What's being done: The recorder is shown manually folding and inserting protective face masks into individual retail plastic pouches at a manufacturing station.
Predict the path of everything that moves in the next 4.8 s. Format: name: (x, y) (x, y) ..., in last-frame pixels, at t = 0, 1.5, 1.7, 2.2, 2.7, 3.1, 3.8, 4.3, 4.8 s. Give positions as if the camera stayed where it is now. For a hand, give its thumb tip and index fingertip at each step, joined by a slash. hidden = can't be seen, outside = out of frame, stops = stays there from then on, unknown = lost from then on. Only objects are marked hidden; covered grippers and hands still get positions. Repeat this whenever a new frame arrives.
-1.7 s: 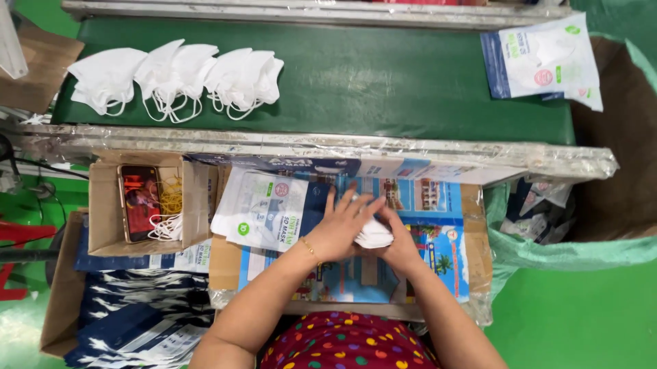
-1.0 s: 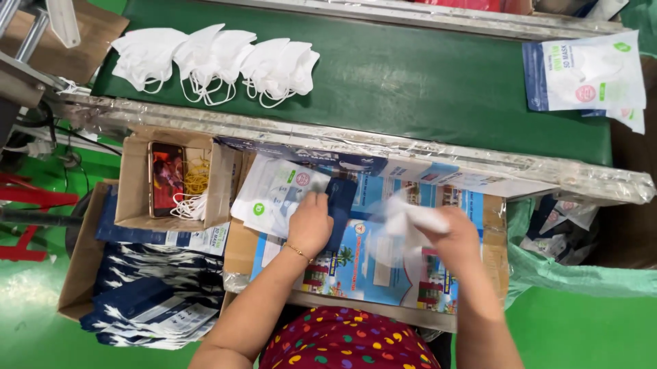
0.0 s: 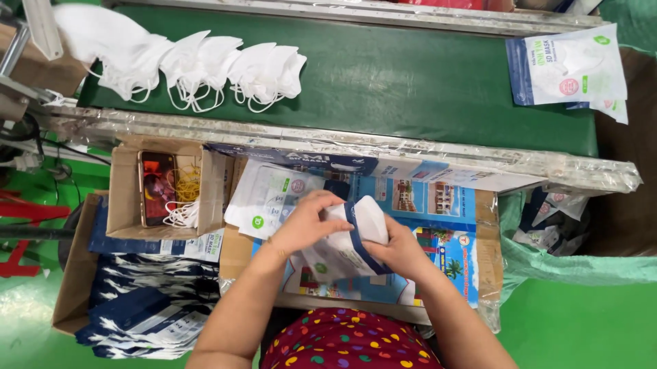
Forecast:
stack of white masks: (267, 73) (334, 66) (364, 96) (369, 227) (378, 249) (412, 259) (372, 230) (365, 227) hidden
white and navy mask pouch: (344, 246) (492, 72) stops
white and navy mask pouch: hidden (300, 202) (300, 202) (300, 202) (281, 209) (280, 213) (312, 208) (310, 227) (321, 235)
left hand: (347, 222)/(339, 196) (333, 88)/(323, 56) (349, 114)/(354, 105) (360, 249)/(365, 192) (333, 226)/(333, 200) (316, 216)/(312, 206) (350, 238)/(343, 234) (351, 232)/(344, 226) (340, 216)/(334, 214)
right hand: (365, 244)/(362, 229) (413, 211)/(405, 199) (414, 214)/(408, 197) (364, 246)/(379, 207) (387, 248)/(386, 219) (398, 230)/(399, 220) (367, 221)/(378, 216) (363, 251)/(364, 223) (367, 255)/(361, 234)

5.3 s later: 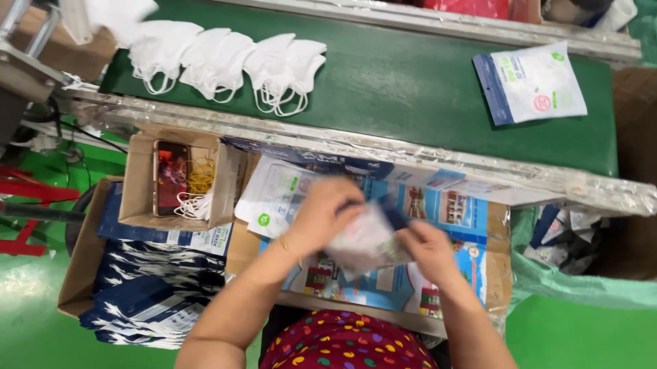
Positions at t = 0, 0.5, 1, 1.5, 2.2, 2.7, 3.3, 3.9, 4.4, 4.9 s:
stack of white masks: (284, 68) (306, 49) (391, 222) (389, 239) (371, 276) (398, 222) (378, 246) hidden hidden hidden
stack of white masks: (217, 62) (217, 62) (217, 62) (217, 62) (217, 62) (217, 62) (217, 62) (217, 62) (289, 65) (402, 201)
white and navy mask pouch: (364, 236) (618, 66) (618, 66) (618, 66) hidden hidden hidden hidden hidden hidden
white and navy mask pouch: hidden (308, 207) (308, 207) (308, 207) (319, 206) (358, 209) (367, 261) (377, 260) (555, 81) (555, 81)
left hand: (360, 212)/(358, 199) (296, 83)/(298, 55) (377, 242)/(369, 178) (372, 239)/(382, 214) (353, 217)/(343, 219) (376, 238)/(364, 238) (372, 253)/(365, 234) (374, 245)/(370, 242) (308, 100)/(279, 48) (374, 221)/(382, 208)
right hand: (404, 232)/(404, 233) (434, 224)/(426, 211) (402, 240)/(410, 221) (401, 249)/(394, 234) (389, 259)/(387, 248) (387, 223)/(394, 217) (383, 270)/(376, 261) (384, 249)/(382, 246) (456, 213)/(445, 197) (413, 222)/(420, 190)

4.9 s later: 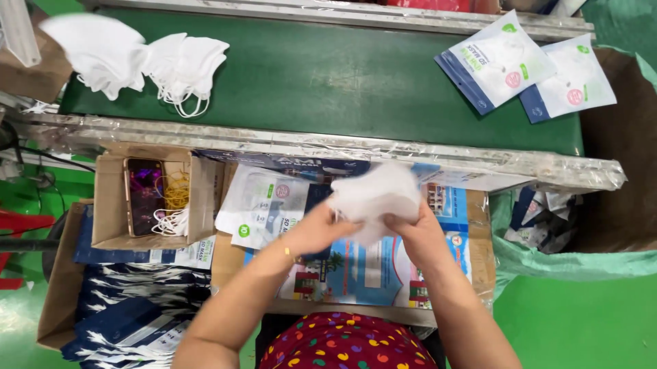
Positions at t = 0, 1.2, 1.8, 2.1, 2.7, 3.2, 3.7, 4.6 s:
stack of white masks: (376, 200) (380, 239) (399, 229) (366, 244) (368, 225) (360, 237) hidden hidden
stack of white masks: (186, 68) (186, 68) (186, 68) (186, 68) (186, 68) (186, 68) (186, 68) (318, 85)
white and navy mask pouch: (282, 210) (288, 213) (286, 221) (288, 219) (318, 216) (339, 264) (348, 267) (500, 85)
left hand: (352, 221)/(359, 208) (329, 228)/(333, 208) (306, 225)/(302, 207) (311, 215)/(302, 219) (348, 243)/(340, 246) (343, 242)/(337, 225) (356, 247)/(356, 242) (305, 110)/(299, 107)
right hand: (390, 219)/(396, 186) (400, 249)/(382, 234) (410, 244)/(408, 229) (386, 254)/(380, 241) (360, 227)/(369, 215) (365, 260)/(361, 244) (365, 247)/(364, 246) (412, 216)/(409, 196)

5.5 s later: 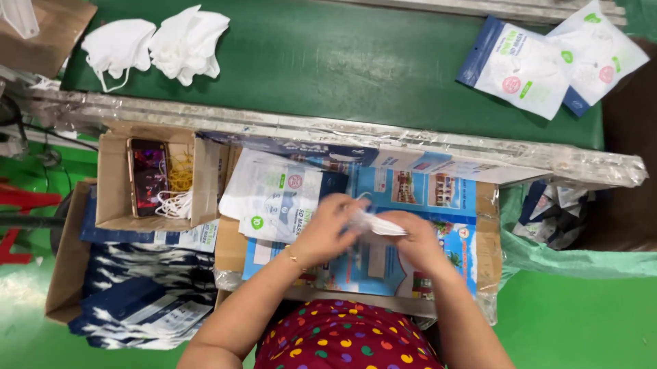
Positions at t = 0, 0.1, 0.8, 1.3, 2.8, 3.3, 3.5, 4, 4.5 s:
stack of white masks: (376, 223) (426, 258) (358, 241) (334, 252) hidden hidden hidden hidden hidden
stack of white masks: (188, 44) (188, 44) (188, 44) (188, 44) (188, 44) (188, 44) (188, 44) (249, 40) (376, 209)
white and navy mask pouch: (289, 205) (295, 204) (295, 200) (301, 203) (348, 259) (356, 236) (343, 253) (527, 62) (527, 62)
left hand: (353, 230)/(361, 203) (327, 216)/(326, 196) (328, 217)/(321, 202) (338, 219)/(330, 218) (358, 237)/(357, 230) (360, 233)/(354, 226) (365, 229)/(361, 222) (270, 73)/(258, 30) (357, 223)/(344, 154)
right hand: (387, 237)/(379, 221) (404, 234)/(400, 222) (397, 238)/(396, 230) (356, 256)/(357, 238) (367, 240)/(366, 225) (379, 240)/(374, 230) (378, 234)/(376, 230) (427, 205)/(419, 188) (394, 222)/(404, 196)

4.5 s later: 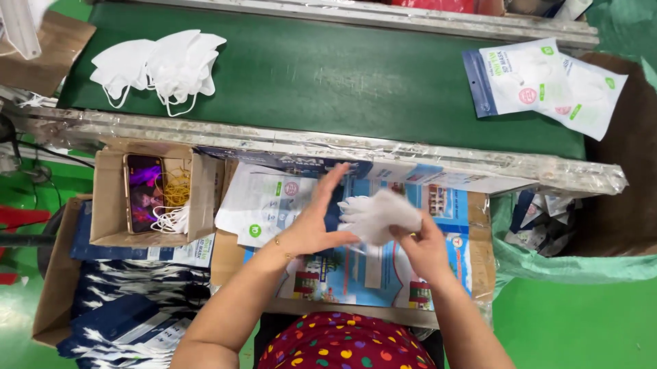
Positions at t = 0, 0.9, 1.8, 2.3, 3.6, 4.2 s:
stack of white masks: (378, 217) (464, 276) (359, 315) (375, 224) hidden hidden
stack of white masks: (185, 65) (185, 65) (185, 65) (185, 65) (185, 65) (192, 50)
white and navy mask pouch: (282, 210) (292, 210) (294, 212) (326, 213) (339, 264) (549, 77)
left hand: (356, 231)/(343, 165) (323, 226)/(317, 208) (327, 216)/(318, 220) (356, 244)/(347, 245) (347, 246)/(337, 246) (190, 72)/(188, 67)
right hand: (391, 231)/(400, 205) (411, 244)/(409, 230) (373, 283)/(367, 266) (366, 226)/(374, 214) (365, 252)/(368, 252) (418, 219)/(410, 207)

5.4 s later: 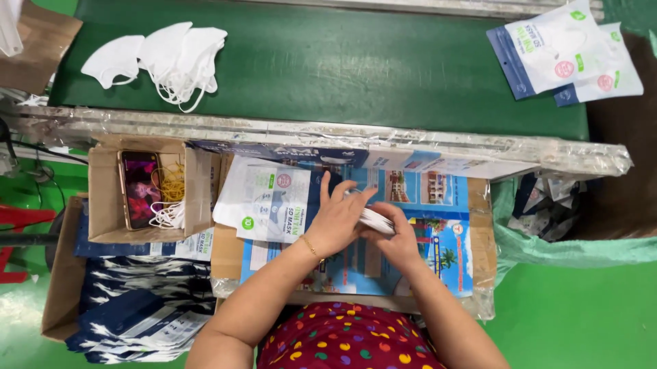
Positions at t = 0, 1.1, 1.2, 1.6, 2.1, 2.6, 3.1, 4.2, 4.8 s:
stack of white masks: (374, 218) (386, 214) (345, 256) (334, 235) (369, 214) (353, 241) hidden hidden hidden
stack of white masks: (185, 59) (185, 59) (185, 59) (185, 59) (185, 59) (185, 59) (185, 59) (344, 176) (363, 229)
white and navy mask pouch: (284, 205) (282, 206) (280, 199) (296, 197) (312, 208) (329, 258) (333, 262) (518, 52) (518, 52)
left hand: (364, 231)/(374, 190) (307, 201)/(302, 196) (311, 199)/(304, 199) (329, 232)/(325, 223) (343, 232)/(339, 230) (344, 244)/(337, 227) (350, 237)/(338, 237) (325, 192)/(336, 177) (356, 229)/(361, 184)
right hand: (362, 237)/(375, 206) (391, 228)/(393, 209) (372, 254)/(368, 236) (348, 234)/(352, 202) (359, 215)/(364, 206) (357, 257)/(349, 246) (353, 242)/(354, 238) (405, 208)/(396, 164) (359, 246)/(360, 215)

